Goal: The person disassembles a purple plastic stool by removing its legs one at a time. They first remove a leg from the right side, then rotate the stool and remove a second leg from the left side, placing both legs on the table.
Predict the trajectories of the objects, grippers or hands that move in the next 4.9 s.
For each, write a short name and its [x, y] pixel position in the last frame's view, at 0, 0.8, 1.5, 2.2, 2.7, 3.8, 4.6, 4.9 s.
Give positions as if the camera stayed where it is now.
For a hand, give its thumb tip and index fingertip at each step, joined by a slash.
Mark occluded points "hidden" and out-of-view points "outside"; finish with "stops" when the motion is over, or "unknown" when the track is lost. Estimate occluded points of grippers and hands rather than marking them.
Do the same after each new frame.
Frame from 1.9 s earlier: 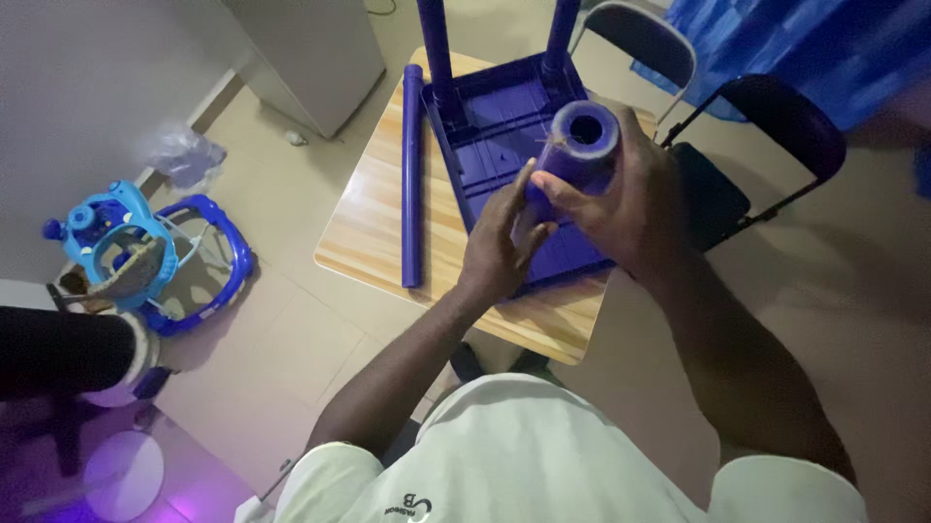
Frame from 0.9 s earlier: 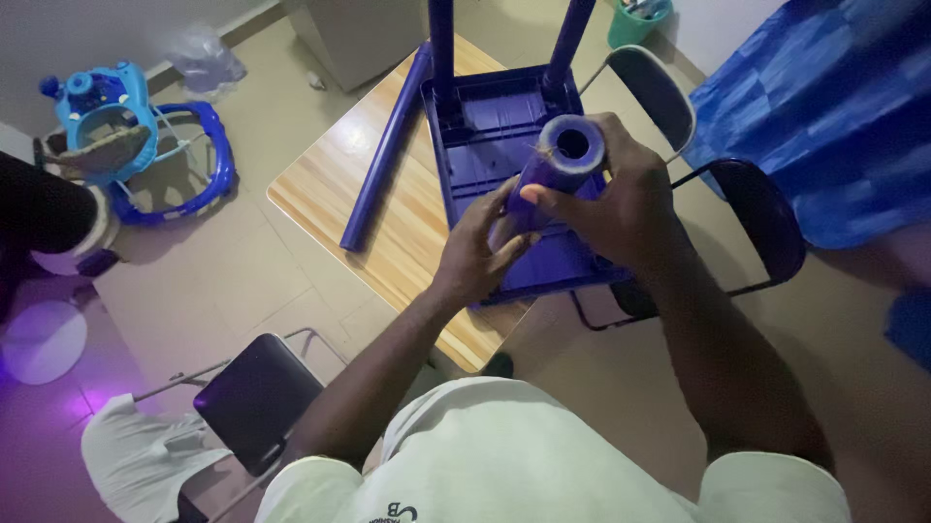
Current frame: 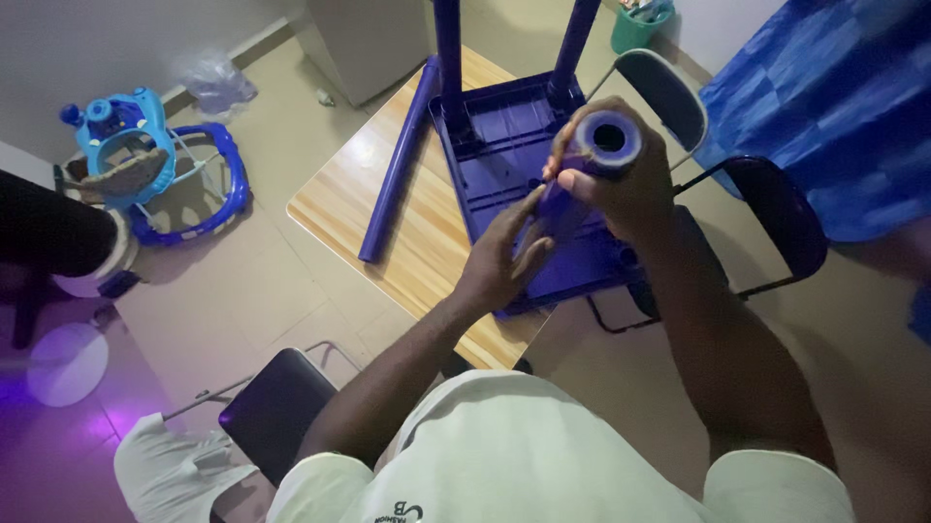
purple plastic stool leg: [573, 189] [579, 186] [562, 222] [539, 219] [537, 214] [553, 211] [555, 228] [556, 225]
purple plastic stool: [527, 183] [534, 164] [558, 172] [560, 190] stops
left hand: [552, 243]/[540, 186] [572, 238]/[552, 172] [575, 274]/[565, 216] [560, 260]/[543, 205] [558, 255]/[539, 206] [565, 254]/[544, 198] [573, 270]/[548, 196] [566, 268]/[547, 209]
right hand: [559, 187]/[571, 147] [555, 178]/[569, 131] [562, 261]/[541, 208] [531, 250]/[530, 172] [542, 243]/[537, 168] [551, 240]/[546, 157] [560, 263]/[540, 186] [560, 254]/[551, 178]

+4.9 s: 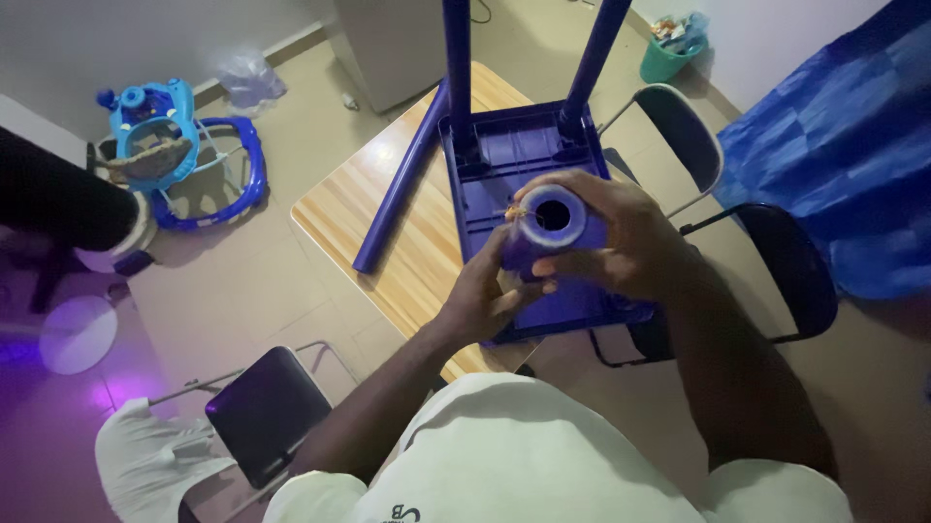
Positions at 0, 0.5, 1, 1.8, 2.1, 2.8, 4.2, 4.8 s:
right hand: [530, 276]/[527, 201] [528, 273]/[524, 194] [522, 263]/[520, 182] [517, 269]/[517, 188] [524, 274]/[508, 194] [524, 275]/[511, 205] [523, 255]/[532, 181] [516, 256]/[529, 174]

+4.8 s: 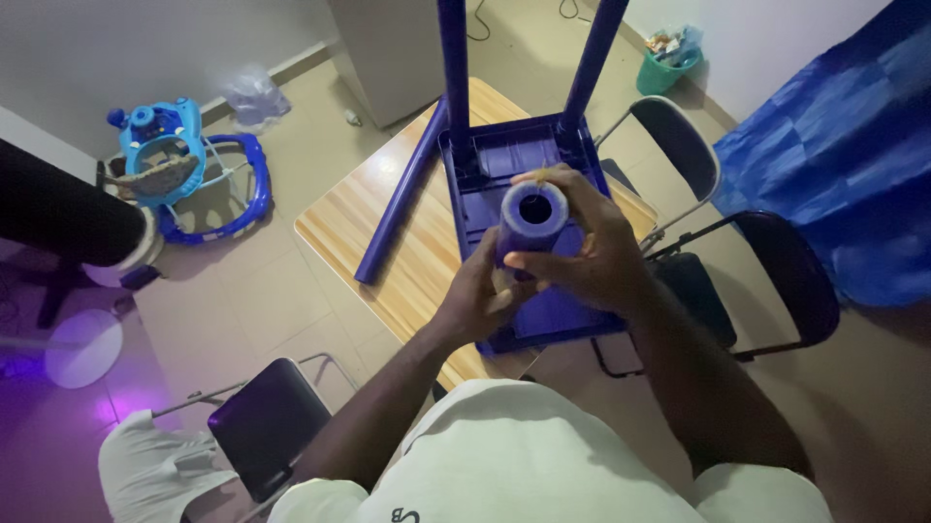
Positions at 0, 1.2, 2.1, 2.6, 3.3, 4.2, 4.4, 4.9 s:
right hand: [512, 264]/[523, 186] [516, 264]/[529, 182] [519, 260]/[535, 185] [521, 272]/[519, 186] [514, 269]/[521, 191] [516, 279]/[506, 196] [514, 271]/[520, 188] [513, 282]/[508, 191]

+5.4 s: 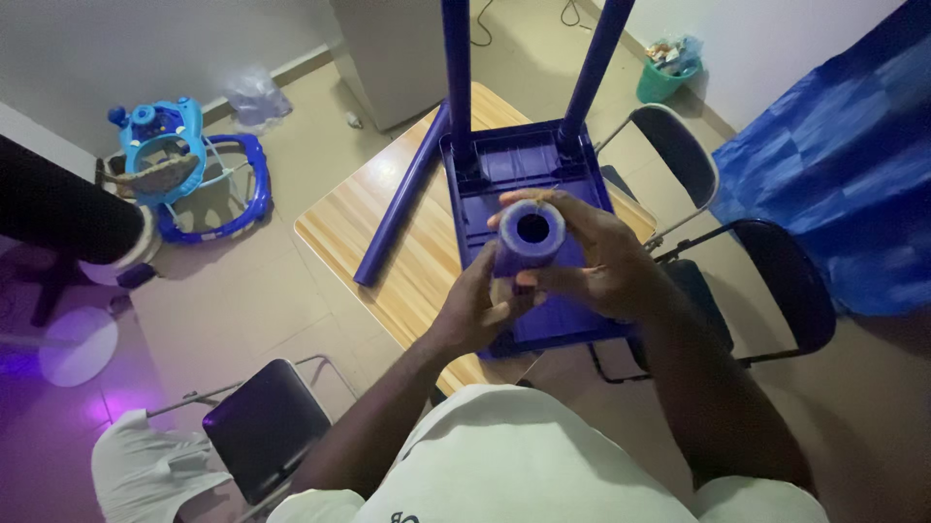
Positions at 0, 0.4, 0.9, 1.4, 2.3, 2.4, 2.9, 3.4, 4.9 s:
right hand: [516, 287]/[511, 213] [520, 287]/[514, 217] [517, 278]/[524, 208] [520, 274]/[528, 201] [518, 267]/[536, 194] [529, 264]/[538, 188] [525, 272]/[521, 192] [522, 255]/[538, 171] [525, 272]/[511, 175]

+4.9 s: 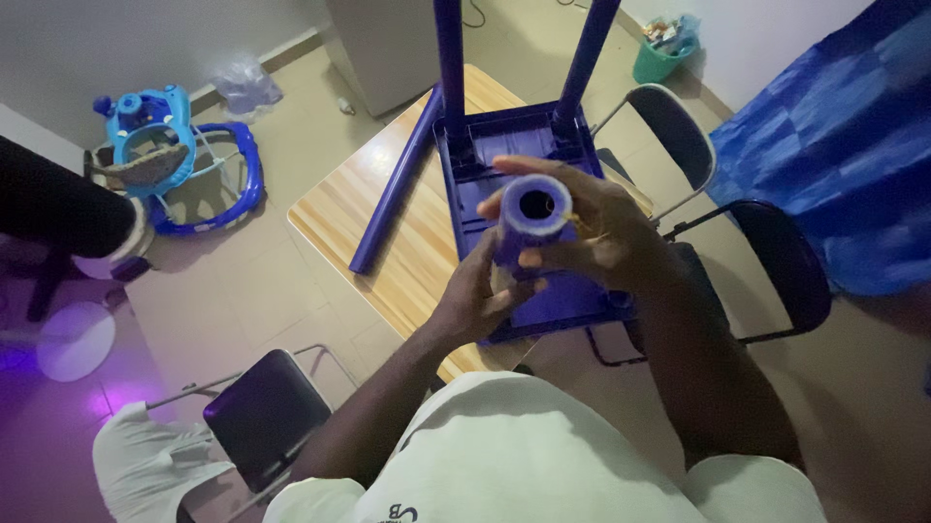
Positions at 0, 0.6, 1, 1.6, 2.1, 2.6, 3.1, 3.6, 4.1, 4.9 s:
right hand: [518, 269]/[504, 169] [511, 256]/[520, 170] [507, 266]/[516, 193] [517, 276]/[512, 200] [510, 260]/[525, 181] [508, 264]/[521, 193] [506, 262]/[508, 187] [507, 252]/[523, 163] [504, 249]/[519, 179] [507, 255]/[524, 172]

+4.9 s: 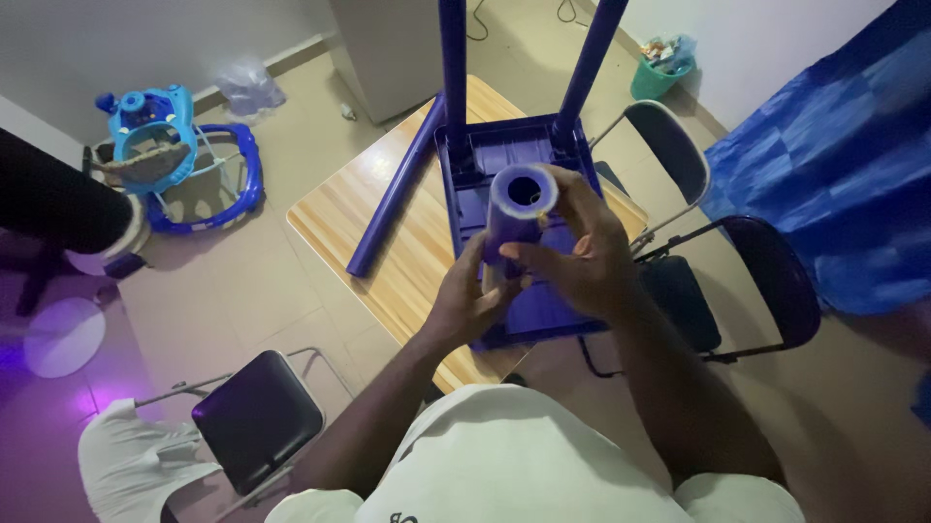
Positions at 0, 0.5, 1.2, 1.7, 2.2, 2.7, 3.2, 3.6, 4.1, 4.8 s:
purple plastic stool leg: [512, 230] [516, 245] [514, 247] [513, 243] [516, 224] [417, 205] [358, 221] [406, 236] [422, 240] [422, 196]
left hand: [525, 282]/[511, 239] [532, 294]/[518, 238] [529, 295]/[517, 243] [527, 290]/[514, 241] [523, 291]/[512, 247] [473, 249]/[453, 216] [379, 228]/[361, 199] [340, 244]/[353, 217] [320, 231]/[353, 215] [439, 211]/[432, 186]
right hand: [506, 259]/[524, 179] [521, 268]/[511, 199] [513, 273]/[514, 202] [517, 270]/[517, 181] [523, 247]/[523, 173] [561, 234]/[553, 196] [553, 260]/[522, 256] [619, 228]/[586, 225] [649, 260]/[613, 247] [567, 359]/[553, 324]

